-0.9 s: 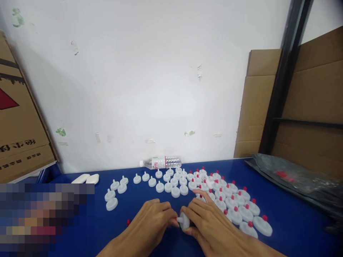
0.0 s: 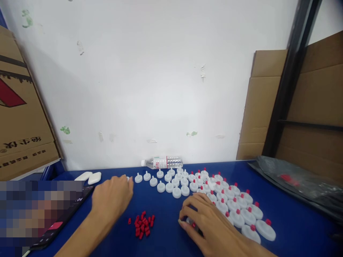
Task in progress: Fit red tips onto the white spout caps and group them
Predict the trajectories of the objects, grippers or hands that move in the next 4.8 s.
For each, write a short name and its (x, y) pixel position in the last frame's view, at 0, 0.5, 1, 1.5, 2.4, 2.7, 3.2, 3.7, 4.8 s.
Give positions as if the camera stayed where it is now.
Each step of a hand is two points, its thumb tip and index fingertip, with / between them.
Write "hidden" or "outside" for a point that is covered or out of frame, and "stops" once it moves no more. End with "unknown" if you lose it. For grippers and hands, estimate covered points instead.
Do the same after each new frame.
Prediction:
white spout cap: (133, 205) (155, 209) (181, 213) (182, 212) (183, 208) (182, 209) (185, 212) (176, 205) (190, 212)
small red tip: hidden hidden hidden hidden (171, 203) (174, 205) (175, 210) (175, 198) (193, 206)
right hand: (184, 221)/(181, 225) (193, 208)/(186, 211) (183, 221)/(179, 202) (185, 220)/(181, 206) (186, 215)/(180, 201) (186, 216)/(179, 203) (193, 214)/(178, 201) (184, 212)/(175, 199) (191, 207)/(182, 204)

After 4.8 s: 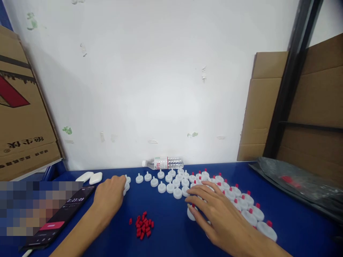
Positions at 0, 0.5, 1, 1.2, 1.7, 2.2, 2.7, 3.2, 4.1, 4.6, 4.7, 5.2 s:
white spout cap: hidden (186, 214) (186, 216) (185, 215) (186, 214) (187, 218) (189, 218) (186, 222) (189, 221) stops
white spout cap: (119, 184) (119, 184) (119, 184) (119, 184) (119, 184) (119, 184) (119, 184) (137, 190) (188, 209) stops
small red tip: hidden hidden hidden hidden (174, 210) (177, 213) (181, 215) (184, 224) hidden hidden hidden hidden
right hand: (192, 208)/(183, 204) (188, 222)/(178, 205) (188, 226)/(178, 207) (188, 226)/(178, 208) (188, 226)/(179, 202) (189, 228)/(179, 208) (186, 226)/(179, 217) (187, 228)/(181, 226) (189, 215)/(184, 205) (190, 214)/(182, 206) (189, 215)/(182, 207) (187, 213)/(182, 207)

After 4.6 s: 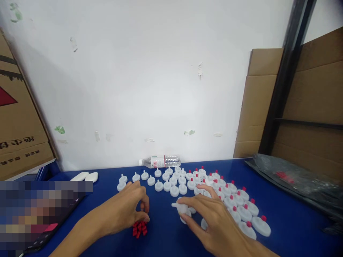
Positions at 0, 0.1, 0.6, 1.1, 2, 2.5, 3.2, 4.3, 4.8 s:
white spout cap: (182, 208) (182, 208) (181, 207) (181, 208) (184, 207) (179, 212) (163, 214) hidden hidden
white spout cap: (121, 186) (121, 186) (121, 186) (121, 186) (121, 186) (121, 186) (124, 186) (182, 217) (181, 216)
small red tip: hidden hidden hidden hidden (174, 204) (169, 205) (162, 208) hidden hidden
left hand: (149, 216)/(146, 215) (148, 216)/(145, 218) (143, 214)/(144, 215) (153, 206)/(155, 209) (173, 204)/(177, 208) (171, 203)/(173, 211) (123, 179)/(120, 184) (140, 205)/(132, 208) (148, 191)/(149, 193)
right hand: (186, 213)/(178, 205) (185, 213)/(178, 205) (183, 212)/(178, 205) (183, 211)/(177, 206) (187, 214)/(181, 200) (178, 221)/(174, 210) outside/(157, 218) (182, 223)/(175, 212) (183, 223)/(173, 208)

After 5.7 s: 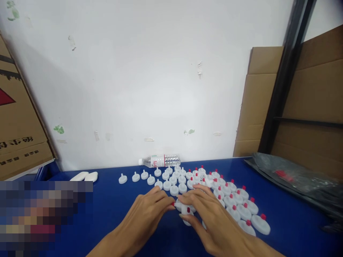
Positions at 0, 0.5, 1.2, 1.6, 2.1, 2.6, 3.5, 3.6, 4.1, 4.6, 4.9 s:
white spout cap: (183, 208) (183, 214) (178, 210) (173, 216) (173, 216) hidden hidden hidden hidden hidden hidden
white spout cap: (123, 179) (123, 179) (123, 179) (123, 179) (122, 181) (175, 218) (183, 215) (184, 215) (184, 213) (182, 218) (182, 221)
small red tip: hidden hidden hidden hidden hidden hidden (129, 218) (130, 217) (165, 208) (171, 213) (171, 215)
left hand: (172, 204)/(175, 208) (171, 208)/(171, 224) (171, 200)/(172, 212) (160, 190)/(160, 196) (127, 176)/(124, 175) (176, 203)/(174, 204) (127, 227)/(129, 221) (128, 222)/(129, 218) (167, 212)/(170, 207) (175, 216)/(178, 218) (177, 216)/(171, 225)
right hand: (189, 215)/(179, 206) (186, 213)/(177, 207) (180, 216)/(175, 204) (188, 204)/(178, 190) (188, 207)/(178, 202) (176, 230)/(175, 201) (181, 223)/(175, 210) (182, 222)/(176, 210) (183, 220)/(182, 212) (179, 227)/(178, 215) (178, 231)/(178, 215)

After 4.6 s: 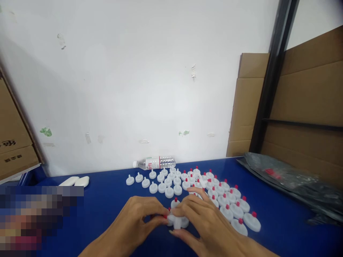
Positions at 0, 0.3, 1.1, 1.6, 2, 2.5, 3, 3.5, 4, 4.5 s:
white spout cap: (176, 221) (177, 224) (170, 221) (172, 219) (173, 217) (175, 215) (181, 207) hidden hidden hidden
small red tip: (166, 216) (166, 218) (170, 213) (172, 211) (174, 210) (176, 208) (182, 201) hidden hidden hidden
small red tip: hidden hidden (157, 208) (159, 224) (162, 217) (166, 206) (166, 206) hidden hidden hidden
white spout cap: (166, 218) (166, 218) (166, 218) (166, 220) (167, 219) (166, 213) (166, 213) (180, 204) (185, 201) hidden
left hand: (170, 219)/(172, 221) (172, 219)/(166, 229) (161, 209)/(157, 212) (157, 215)/(159, 221) (163, 219)/(160, 221) (163, 202)/(168, 202) (149, 185)/(152, 192) (148, 184)/(149, 193) (142, 179)/(143, 185) (125, 174)/(129, 169)
right hand: (174, 230)/(173, 218) (173, 234)/(172, 218) (172, 221)/(168, 205) (169, 232)/(160, 210) (172, 227)/(165, 214) (174, 226)/(163, 194) (183, 214)/(173, 199) (180, 213)/(176, 206) (186, 203)/(179, 192) (191, 194)/(183, 183)

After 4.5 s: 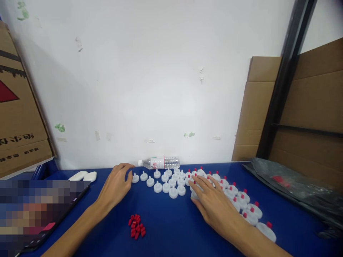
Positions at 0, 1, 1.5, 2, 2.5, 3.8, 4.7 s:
white spout cap: (135, 178) (143, 174) (176, 208) (171, 224) (171, 226) (171, 235) (188, 213)
left hand: (131, 171)/(135, 167) (142, 171)/(143, 173) (166, 206)/(172, 203) (139, 236)/(148, 225) (152, 219)/(155, 219) (165, 236)/(158, 237) (145, 222)/(146, 231)
right hand: (195, 196)/(187, 183) (192, 188)/(186, 177) (179, 213)/(175, 201) (169, 238)/(170, 217) (169, 229)/(169, 218) (170, 248)/(166, 226) (192, 206)/(181, 205)

